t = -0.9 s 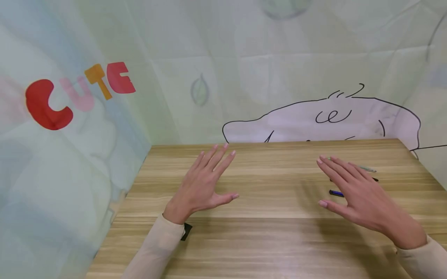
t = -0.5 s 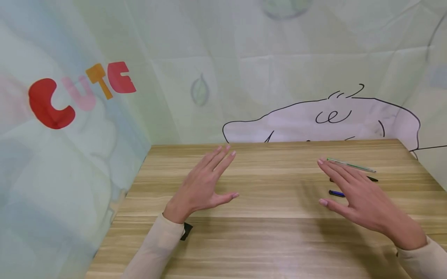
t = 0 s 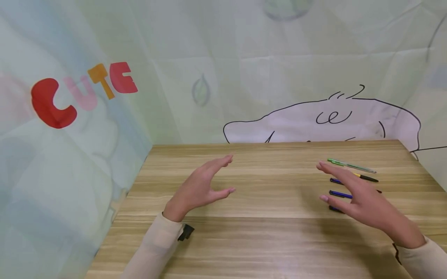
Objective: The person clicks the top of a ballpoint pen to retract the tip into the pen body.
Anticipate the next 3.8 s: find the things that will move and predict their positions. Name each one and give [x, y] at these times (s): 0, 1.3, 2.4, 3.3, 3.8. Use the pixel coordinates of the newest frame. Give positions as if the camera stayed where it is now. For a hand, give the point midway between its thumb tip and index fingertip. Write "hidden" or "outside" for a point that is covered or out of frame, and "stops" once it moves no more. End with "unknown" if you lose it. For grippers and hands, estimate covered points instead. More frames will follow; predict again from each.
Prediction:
right hand: [312, 180] [322, 178] [339, 172] [344, 169] [344, 166]

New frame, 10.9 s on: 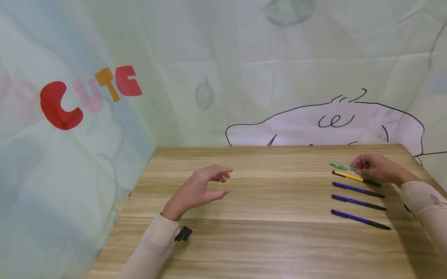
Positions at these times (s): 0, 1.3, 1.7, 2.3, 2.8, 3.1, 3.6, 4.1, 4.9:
green and clear ballpoint pen: [353, 170] [354, 169] [354, 166] [355, 164] [353, 163] [351, 163] [345, 162] [340, 163] [335, 163]
left hand: [223, 181] [222, 182] [222, 181] [223, 179] [223, 178] [223, 177] [226, 175] [230, 173] [238, 170]
right hand: [342, 170] [343, 170] [343, 167] [341, 164] [339, 163] [337, 163] [333, 163] [326, 162] [322, 163]

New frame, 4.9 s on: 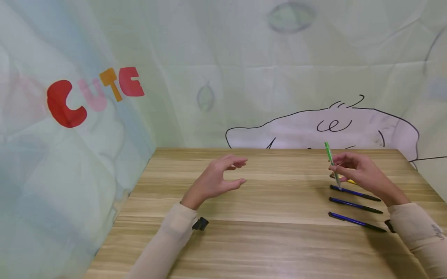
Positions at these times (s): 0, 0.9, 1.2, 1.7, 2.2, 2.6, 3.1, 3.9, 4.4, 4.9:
green and clear ballpoint pen: [333, 166] [329, 166] [327, 167] [324, 167] [321, 167] [318, 167] [316, 167] [312, 168] stops
left hand: [238, 171] [252, 169] [257, 168] [266, 167] [274, 164] [278, 162] [284, 161] [292, 160] [296, 159] [298, 160]
right hand: [320, 165] [316, 164] [314, 164] [311, 164] [309, 164] [306, 164] [303, 164] [300, 164] stops

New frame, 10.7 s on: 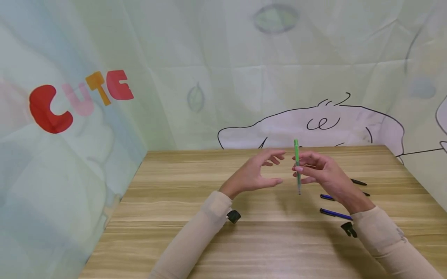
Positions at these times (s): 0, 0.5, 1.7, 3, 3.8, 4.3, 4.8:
green and clear ballpoint pen: [298, 167] [301, 167] [314, 167] [331, 163] [336, 164] [339, 165] [339, 166]
left hand: [275, 165] [260, 169] [229, 173] [210, 177] [206, 178] stops
right hand: [286, 165] [288, 165] [301, 165] [318, 160] [323, 162] [324, 163] [326, 165]

